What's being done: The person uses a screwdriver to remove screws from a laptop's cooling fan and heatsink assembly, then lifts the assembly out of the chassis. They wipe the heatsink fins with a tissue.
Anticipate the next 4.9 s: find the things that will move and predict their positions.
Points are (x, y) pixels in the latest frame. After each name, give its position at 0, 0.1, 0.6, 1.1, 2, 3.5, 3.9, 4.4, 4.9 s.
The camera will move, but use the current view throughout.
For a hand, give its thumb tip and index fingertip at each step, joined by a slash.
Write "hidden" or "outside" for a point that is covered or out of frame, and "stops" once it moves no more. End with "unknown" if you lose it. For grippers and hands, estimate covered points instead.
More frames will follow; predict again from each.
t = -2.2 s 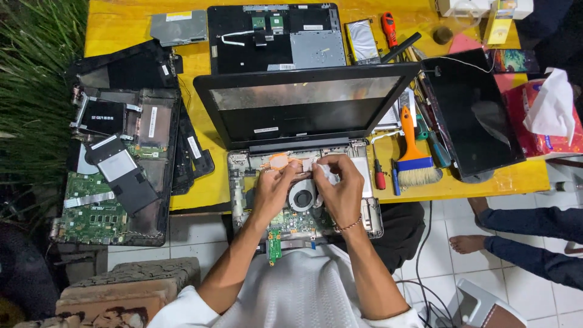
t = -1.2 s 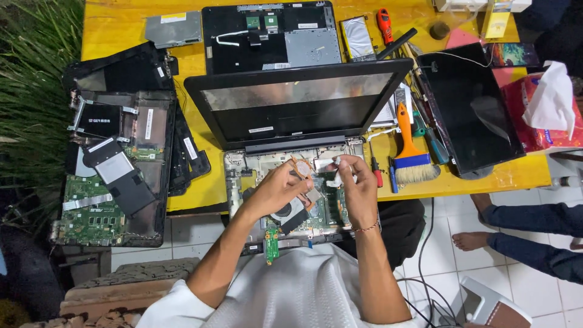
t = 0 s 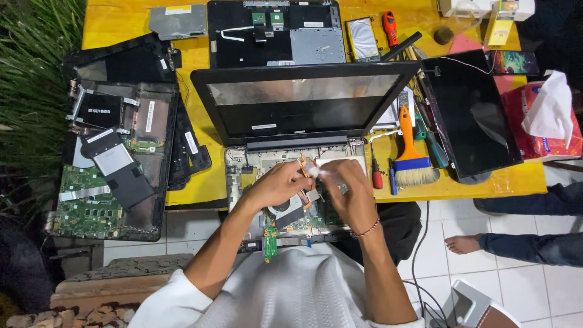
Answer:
laptop cooling fan and copper heatsink assembly: (295, 195) (297, 194) (298, 194) (324, 186) (338, 179) (329, 177) stops
crumpled white tissue: (316, 171) (311, 174) (318, 174) (354, 164) (438, 191) (364, 166) (362, 164) stops
left hand: (314, 182)/(306, 172) (308, 181)/(304, 181) (314, 181)/(313, 164) (337, 176)/(344, 165) (352, 173)/(359, 164) (345, 171)/(341, 170) stops
right hand: (321, 175)/(316, 170) (313, 174)/(311, 169) (312, 174)/(315, 161) (343, 163)/(349, 152) (429, 188)/(439, 186) (351, 166)/(363, 146) (351, 163)/(364, 146) (353, 159)/(364, 147) (357, 156)/(365, 147)

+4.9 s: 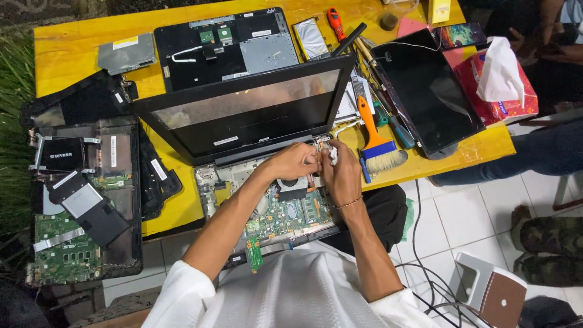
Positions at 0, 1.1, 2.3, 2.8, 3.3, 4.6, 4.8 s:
laptop cooling fan and copper heatsink assembly: (302, 177) (313, 172) (318, 151) (317, 150) (318, 150) (318, 152) (321, 154)
crumpled white tissue: (332, 155) (361, 150) (329, 146) (324, 152) (328, 155) (332, 151) (335, 144)
left hand: (314, 171)/(311, 169) (324, 151)/(325, 151) (299, 136)/(322, 137) (308, 135)/(311, 140) (298, 146)/(314, 146) (300, 146)/(320, 144) (299, 141)/(319, 137)
right hand: (324, 152)/(329, 142) (366, 152)/(355, 131) (326, 151)/(327, 139) (316, 149)/(318, 146) (312, 151)/(326, 130) (324, 143)/(326, 129) (331, 138)/(330, 122)

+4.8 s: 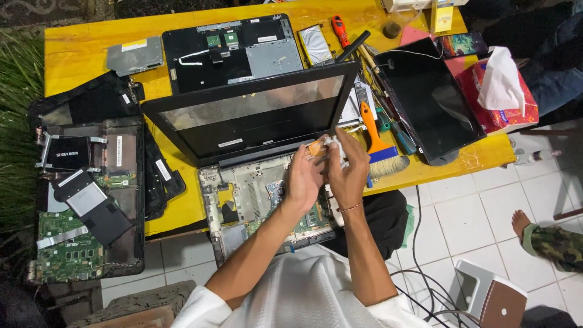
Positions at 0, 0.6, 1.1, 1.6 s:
crumpled white tissue: (338, 149) (361, 149) (366, 152) (360, 158)
left hand: (302, 145)/(322, 142) (301, 160)/(329, 140) (318, 154)/(336, 139) (313, 148)/(329, 133)
right hand: (334, 144)/(333, 127) (360, 139)/(354, 134) (360, 141)/(354, 134) (368, 144)/(364, 138)

